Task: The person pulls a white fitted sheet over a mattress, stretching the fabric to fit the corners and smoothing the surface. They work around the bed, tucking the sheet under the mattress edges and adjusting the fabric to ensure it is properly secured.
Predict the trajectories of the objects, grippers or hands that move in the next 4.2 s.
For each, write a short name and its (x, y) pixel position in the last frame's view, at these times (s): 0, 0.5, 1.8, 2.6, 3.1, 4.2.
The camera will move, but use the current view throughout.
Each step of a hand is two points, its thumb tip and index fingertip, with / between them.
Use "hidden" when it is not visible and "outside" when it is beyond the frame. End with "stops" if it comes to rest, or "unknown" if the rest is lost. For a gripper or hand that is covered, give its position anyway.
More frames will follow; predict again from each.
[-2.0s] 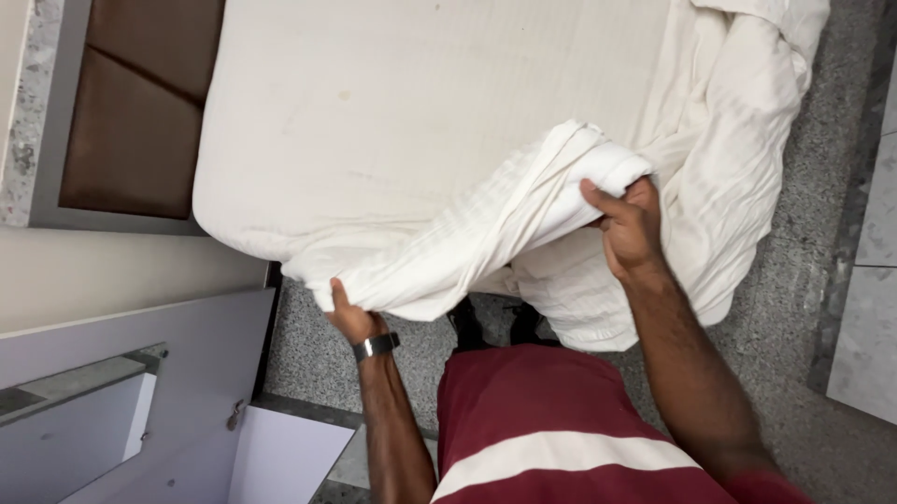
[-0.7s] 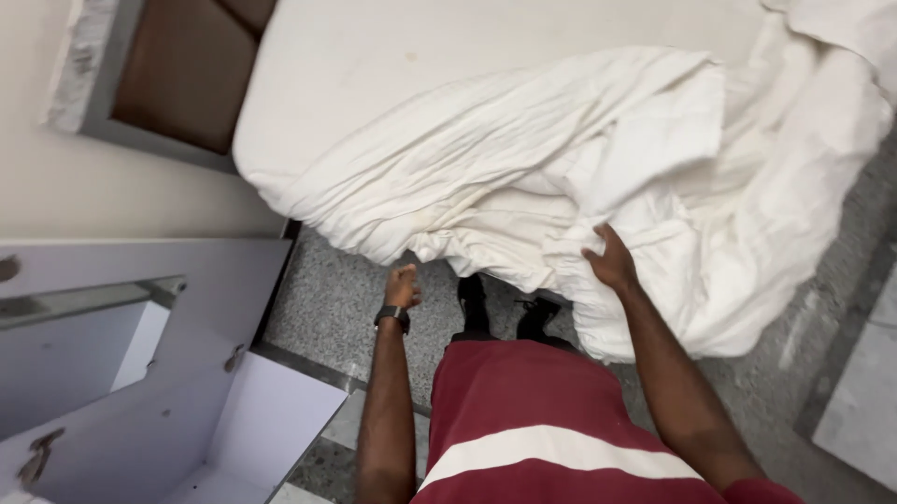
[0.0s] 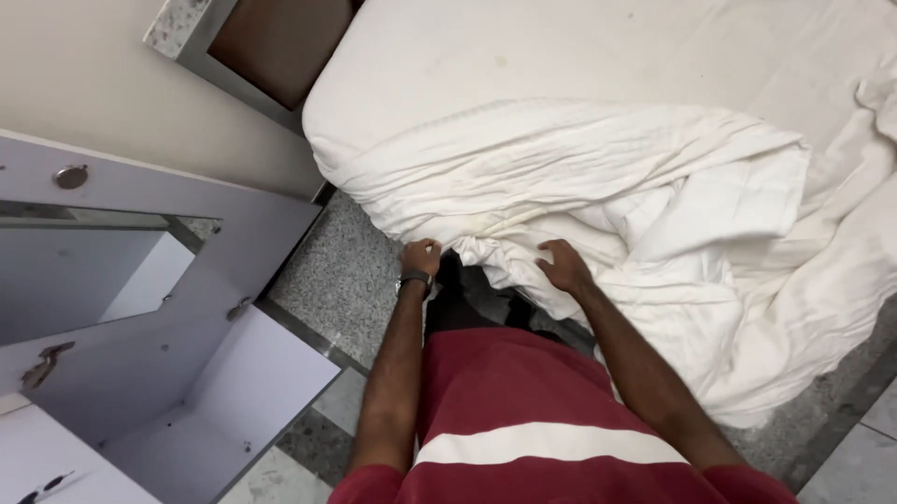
white duvet with striped cover: (603, 210) (581, 197) (602, 145) (542, 78) (521, 53) (510, 2)
left hand: (441, 254)/(436, 254) (419, 244)/(412, 244) (391, 117)/(389, 96) (364, 76)/(350, 94) outside/(330, 18) outside
right hand: (542, 268)/(546, 252) (467, 247)/(474, 244) (419, 120)/(411, 146) (412, 29)/(391, 62) (426, 64)/(408, 68) outside

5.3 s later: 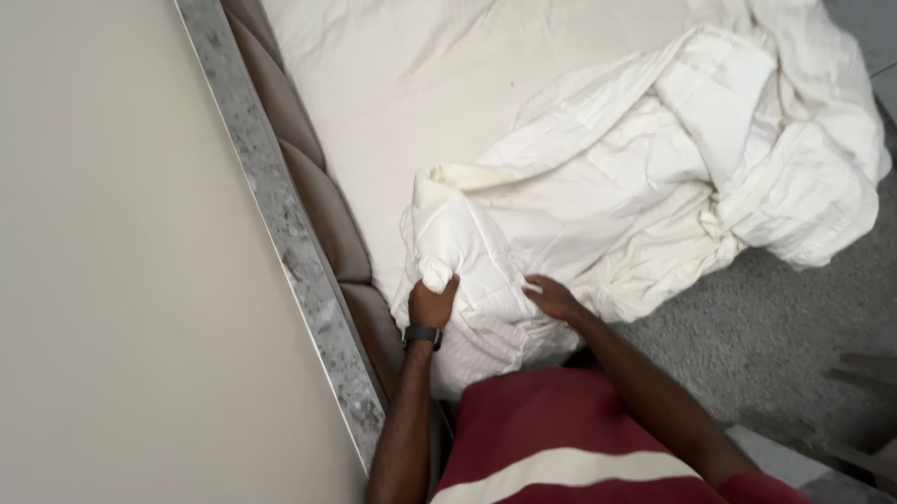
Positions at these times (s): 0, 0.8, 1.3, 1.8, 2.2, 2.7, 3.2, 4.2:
white duvet with striped cover: (631, 189) (629, 183) (627, 177) (620, 153) (623, 148) (597, 144) (551, 149) (524, 165)
left hand: (457, 280)/(445, 283) (465, 277)/(453, 277) (467, 267)/(455, 269) (470, 256)/(459, 259) (473, 251)/(461, 251) (456, 251)/(446, 251) (401, 233)/(397, 239) (465, 319)/(424, 272)
right hand: (523, 289)/(525, 280) (529, 295)/(531, 288) (525, 287)/(529, 281) (524, 280)/(530, 277) (522, 278)/(526, 276) (505, 280)/(503, 282) (401, 224)/(390, 224) (421, 271)/(411, 252)

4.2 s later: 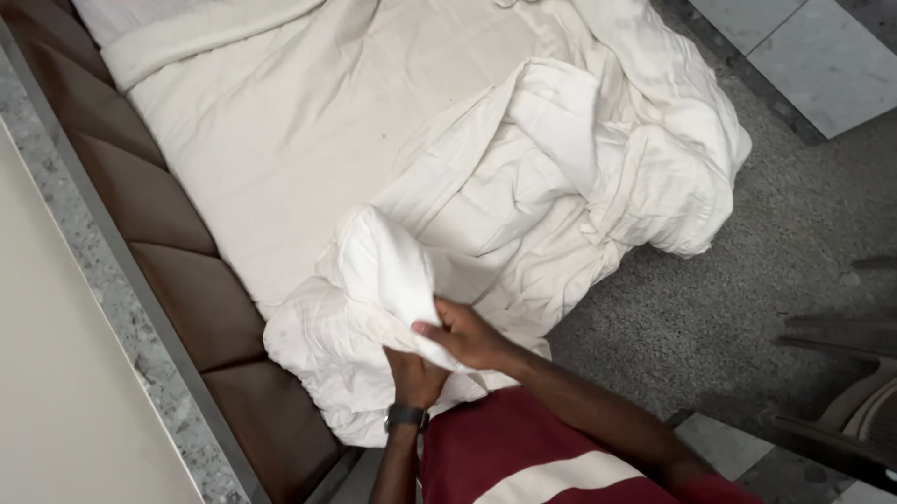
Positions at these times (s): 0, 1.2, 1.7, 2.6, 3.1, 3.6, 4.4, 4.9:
white duvet with striped cover: (505, 210) (506, 179) (480, 164) (481, 188) (460, 191) (439, 202) (444, 204) (435, 192)
left hand: (466, 360)/(422, 317) (403, 343)/(413, 336) (414, 275)/(406, 317) (384, 353)/(413, 347) (356, 314)/(351, 306) (478, 343)/(422, 304) (491, 343)/(478, 333) (407, 355)/(414, 349)
right hand: (416, 328)/(406, 307) (448, 343)/(442, 287) (505, 311)/(499, 266) (479, 299)/(481, 270) (486, 289)/(489, 268) (467, 309)/(449, 279) (402, 370)/(367, 335) (439, 322)/(418, 310)

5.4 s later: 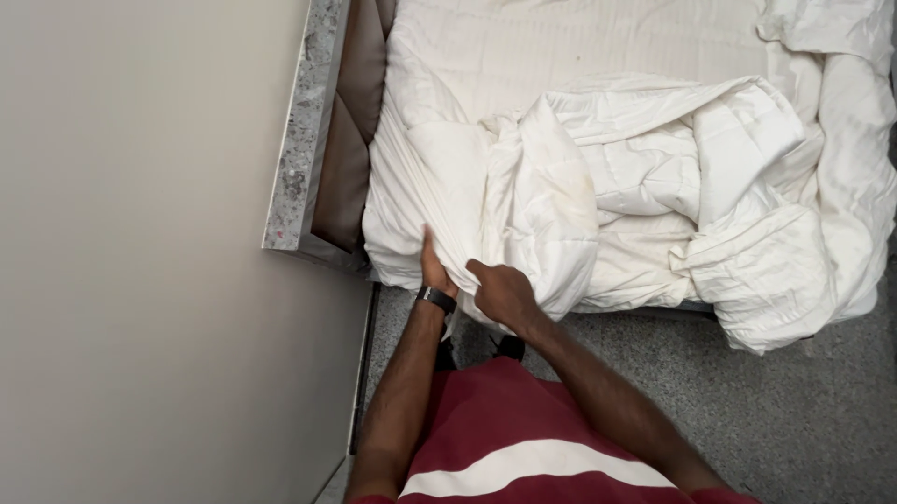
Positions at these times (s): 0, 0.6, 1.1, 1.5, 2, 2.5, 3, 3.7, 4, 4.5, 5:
white duvet with striped cover: (610, 182) (617, 167) (607, 172) (621, 167) (588, 163) (582, 164) (584, 168) (655, 165) (647, 161) (613, 87) (584, 92)
left hand: (418, 230)/(446, 229) (515, 175)/(499, 218) (420, 244)/(427, 267) (513, 230)/(495, 223) (467, 237)/(474, 233) (476, 237)/(467, 229) (493, 241)/(475, 227) (497, 187)/(466, 186) (482, 170)/(480, 165) (538, 114)/(532, 107) (541, 158)/(541, 153)
right hand: (485, 287)/(469, 266) (562, 234)/(549, 213) (545, 295)/(535, 289) (514, 297)/(507, 278) (510, 251)/(512, 239) (444, 209)/(449, 181) (528, 243)/(527, 231) (574, 269)/(558, 259) (582, 238)/(567, 211) (524, 98)/(515, 93) (505, 101)/(505, 92)

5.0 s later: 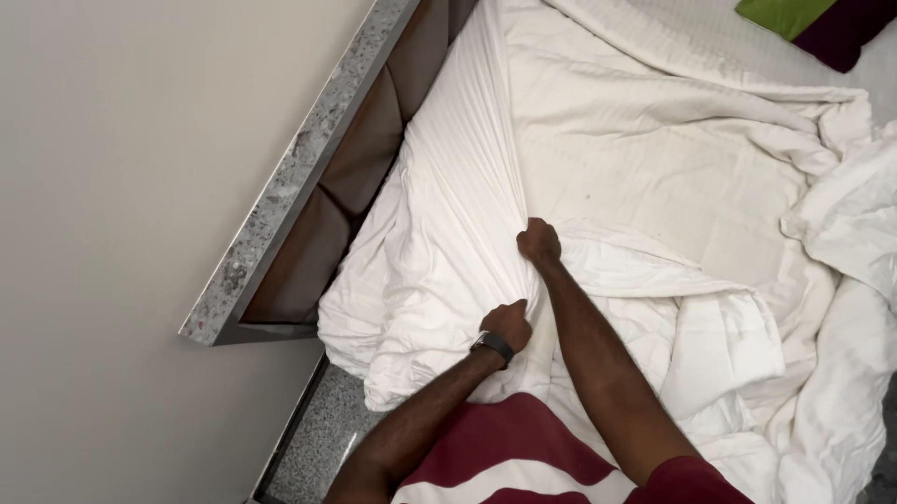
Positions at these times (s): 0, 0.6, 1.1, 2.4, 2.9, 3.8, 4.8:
white duvet with striped cover: (610, 259) (644, 311) (661, 337) (638, 315) (690, 393) (665, 391) (636, 376)
left hand: (519, 319)/(524, 310) (561, 447)/(586, 426) (525, 322)/(513, 316) (552, 409)/(526, 418) (567, 370)/(549, 361) (452, 426)/(428, 357) (432, 391)/(419, 373)
right hand: (525, 229)/(532, 219) (683, 374)/(658, 333) (593, 437)/(586, 406) (583, 323)/(584, 303) outside outside outside

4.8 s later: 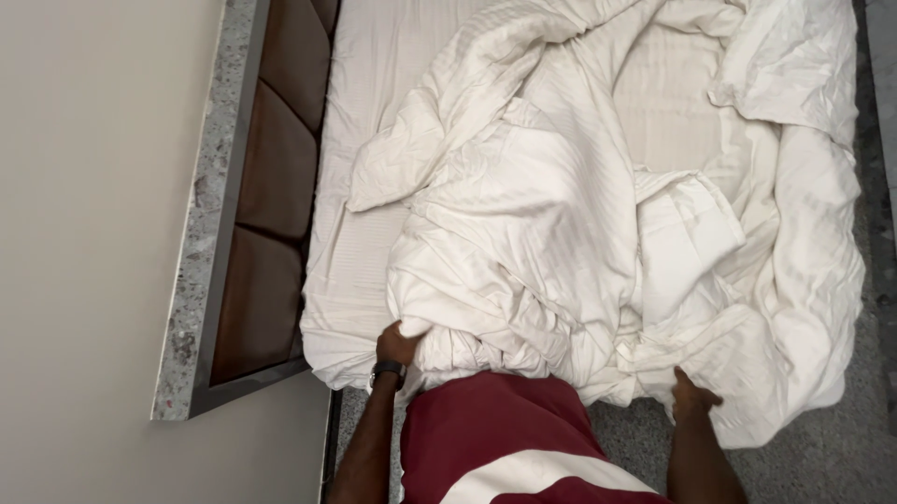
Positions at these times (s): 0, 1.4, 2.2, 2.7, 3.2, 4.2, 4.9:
white duvet with striped cover: (596, 217) (609, 200) (584, 195) (589, 181) (585, 183) (568, 185) (574, 185)
left hand: (431, 328)/(413, 321) (530, 292)/(524, 285) (468, 294)/(471, 301) (493, 241)/(492, 242) (527, 284)/(511, 259) (541, 295)/(521, 303) (506, 291)/(494, 281)
right hand: (671, 360)/(714, 385) (580, 272)/(584, 264) (682, 267)/(717, 267) (532, 296)/(535, 261) (510, 338)/(502, 324) (656, 235)/(636, 250) (629, 213)/(631, 216)

